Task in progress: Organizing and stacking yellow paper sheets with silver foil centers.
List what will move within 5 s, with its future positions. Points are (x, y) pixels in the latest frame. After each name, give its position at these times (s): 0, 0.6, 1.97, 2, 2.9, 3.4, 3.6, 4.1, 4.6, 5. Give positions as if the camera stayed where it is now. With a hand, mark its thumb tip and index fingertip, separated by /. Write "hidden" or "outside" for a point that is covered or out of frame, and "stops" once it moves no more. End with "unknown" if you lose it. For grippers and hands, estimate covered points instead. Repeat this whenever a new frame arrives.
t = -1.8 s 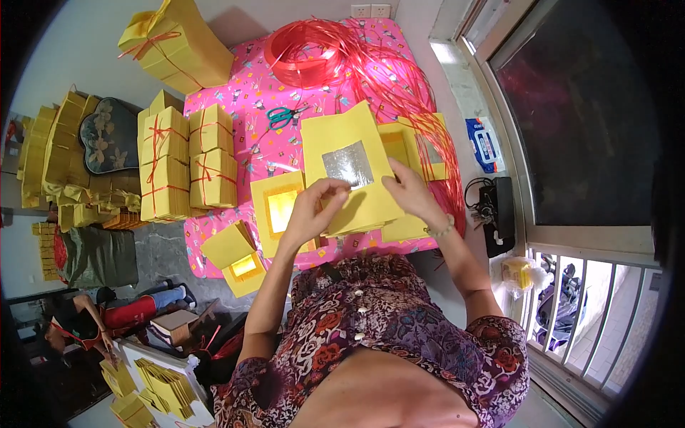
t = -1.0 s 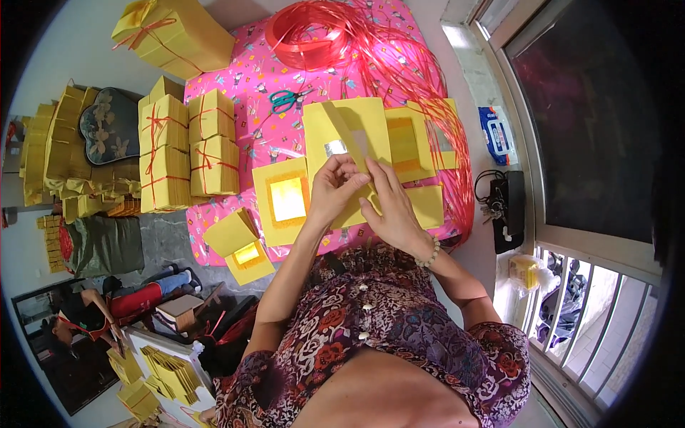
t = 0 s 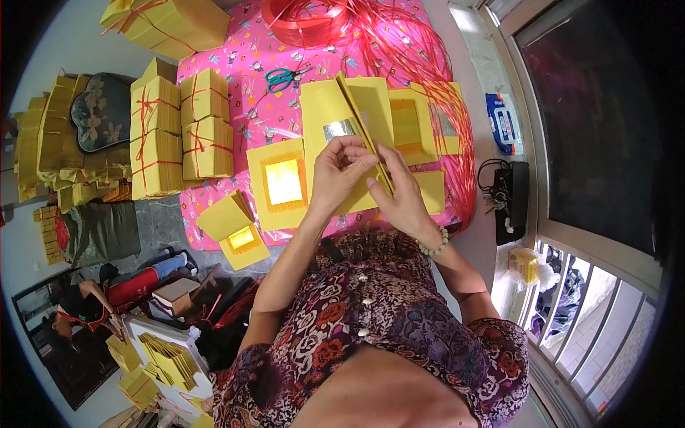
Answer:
stack of yellow sheets with silver foil: (363, 131) (361, 128) (339, 151) (339, 152) (341, 152) (341, 150) (343, 149) (343, 180) (355, 150) (348, 151)
yellow sheet with silver foil: (444, 120) (444, 120) (444, 119) (443, 118) (445, 111) (449, 105) (444, 102) (349, 139) (342, 151) (345, 159)
left hand: (374, 158)/(364, 143) (316, 139)/(293, 122) (323, 164)/(315, 147) (324, 164)/(316, 146) (324, 164)/(314, 145) (326, 162)/(287, 129) (324, 158)/(302, 127) (302, 145)/(325, 138) (323, 154)/(323, 153) (315, 161)/(317, 148)
right hand: (373, 180)/(378, 142) (406, 152)/(396, 131) (423, 146)/(429, 136) (423, 146)/(429, 135) (441, 135)/(446, 126) (467, 119)/(467, 111) (469, 114)/(467, 106) (386, 184)/(369, 165) (386, 166)/(398, 133) (405, 137)/(400, 127)

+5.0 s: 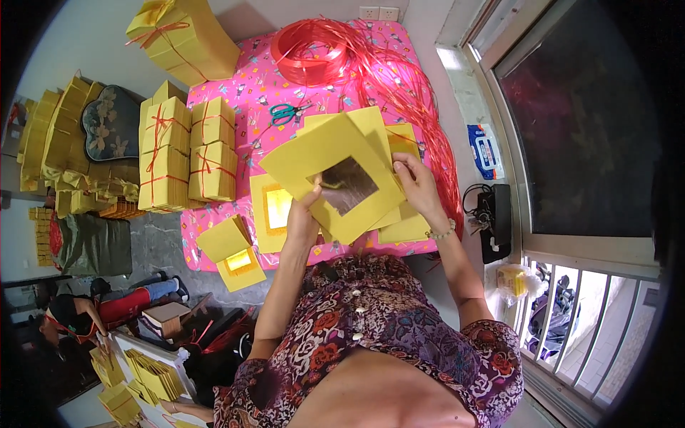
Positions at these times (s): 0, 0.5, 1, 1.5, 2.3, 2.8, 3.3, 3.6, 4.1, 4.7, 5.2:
stack of yellow sheets with silver foil: (345, 179) (350, 195) (353, 198) (351, 196) (351, 196) (347, 194) (333, 185) (328, 190) (319, 192) (342, 183) (347, 182)
yellow sheet with silver foil: hidden hidden hidden hidden hidden hidden (372, 134) (384, 140) (422, 153) stops
left hand: (315, 186)/(318, 175) (315, 195)/(331, 179) (320, 197)/(334, 182) (317, 200)/(329, 184) (318, 198)/(330, 184) (310, 201)/(321, 184) (310, 195)/(314, 188) (302, 197)/(307, 187) (289, 200)/(296, 184) (315, 191)/(321, 182) (327, 184)/(327, 179)
right hand: (396, 166)/(392, 157) (388, 174)/(372, 169) (380, 185)/(369, 181) (384, 179)/(384, 172) (382, 185)/(381, 178) (389, 176)/(391, 171) (389, 173)/(395, 163) (424, 139)/(426, 126) (439, 145)/(446, 141) (386, 160)/(377, 150) (394, 154)/(389, 143)

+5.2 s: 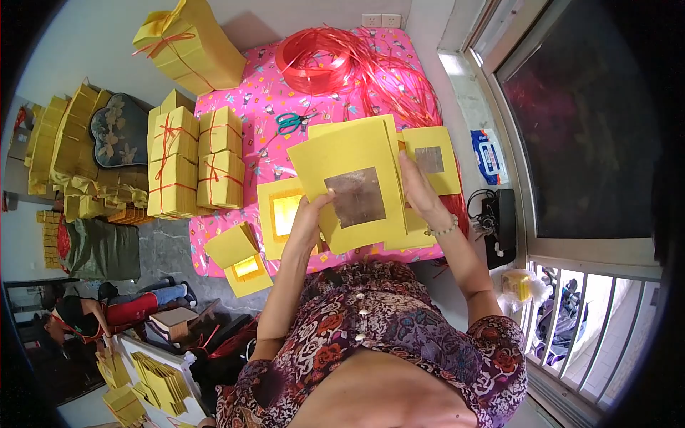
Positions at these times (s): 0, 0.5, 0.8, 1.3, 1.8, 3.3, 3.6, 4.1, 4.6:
stack of yellow sheets with silver foil: (351, 189) (346, 170) (349, 172) (351, 175) (346, 166) (340, 167) (344, 159) (352, 174) (346, 171)
left hand: (332, 192)/(332, 187) (327, 192)/(311, 173) (328, 196)/(315, 179) (326, 196)/(318, 183) (320, 185)/(311, 166) (320, 173)/(312, 157) (321, 180)/(304, 163) (329, 194)/(313, 175) (327, 194)/(317, 185)
right hand: (397, 161)/(393, 151) (380, 182)/(381, 157) (379, 187)/(384, 170) (380, 186)/(381, 172) (378, 180)/(378, 164) (376, 168)/(378, 144) (378, 175)/(383, 151) (377, 188)/(385, 168) (374, 191)/(387, 170)

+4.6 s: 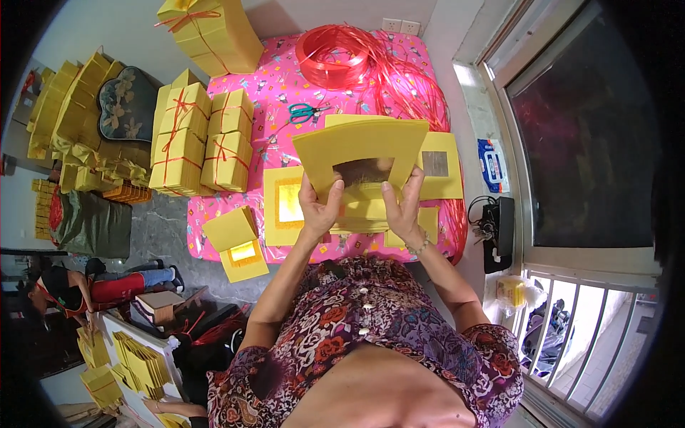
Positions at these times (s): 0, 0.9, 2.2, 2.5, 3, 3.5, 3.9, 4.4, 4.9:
stack of yellow sheets with silver foil: (362, 160) (369, 161) (376, 158) (380, 156) (384, 156) (361, 163) (358, 167) stops
left hand: (340, 182)/(331, 172) (331, 181)/(339, 168) (362, 192)/(365, 167) (360, 191)/(359, 182) (347, 186)/(350, 182) (331, 156)/(342, 157) (330, 165)/(341, 167) (333, 166)/(342, 167) (334, 169)/(343, 170)
right hand: (387, 183)/(401, 165) (396, 164)/(392, 157) (400, 170)/(394, 165) (402, 168)/(399, 165) (405, 168)/(400, 163) (390, 164)/(385, 156) (398, 162)/(400, 143) (387, 214)/(383, 182) (386, 206)/(384, 182)

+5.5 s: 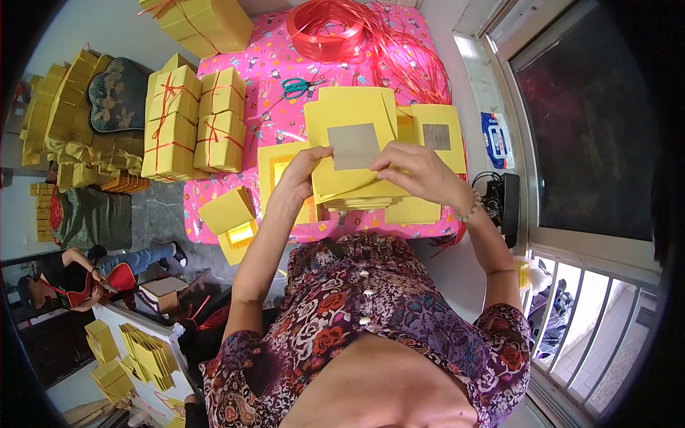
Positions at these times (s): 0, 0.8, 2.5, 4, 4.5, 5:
stack of yellow sheets with silver foil: (353, 147) (353, 145) (356, 107) (356, 144) (356, 148) (350, 142)
left hand: (328, 147)/(340, 149) (332, 148)/(342, 149) (332, 130)/(329, 123) (331, 146)/(332, 135) (330, 157)/(334, 143) (320, 157)/(334, 148)
right hand: (385, 181)/(380, 169) (369, 179)/(370, 168) (393, 125)/(386, 111) (398, 143)/(389, 136) (405, 156)/(398, 145) (393, 145)/(394, 141)

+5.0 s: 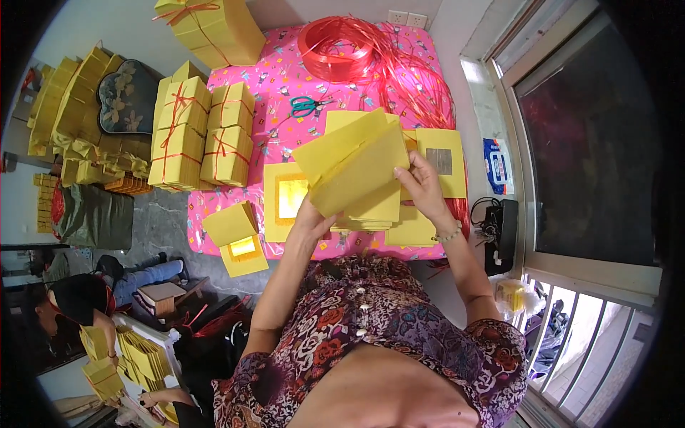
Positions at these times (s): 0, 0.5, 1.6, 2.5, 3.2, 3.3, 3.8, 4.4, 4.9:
stack of yellow sheets with silver foil: (353, 166) (362, 191) (372, 175) (374, 175) (371, 169) (372, 169) (367, 165) (366, 158) (374, 166)
left hand: (324, 179)/(338, 170) (327, 192)/(341, 182) (363, 178)/(356, 161) (365, 174)/(357, 158) (362, 173)/(356, 152) (362, 172)/(356, 152) (359, 167)/(352, 145) (359, 158)/(352, 139) (369, 164)/(358, 145)
right hand: (394, 170)/(395, 166) (399, 182)/(403, 174) (386, 176)/(392, 160) (383, 179)/(389, 158) (397, 167)/(401, 150) (397, 164)/(398, 154) (395, 161)/(393, 152) (393, 162)/(391, 162) (399, 188)/(403, 194)

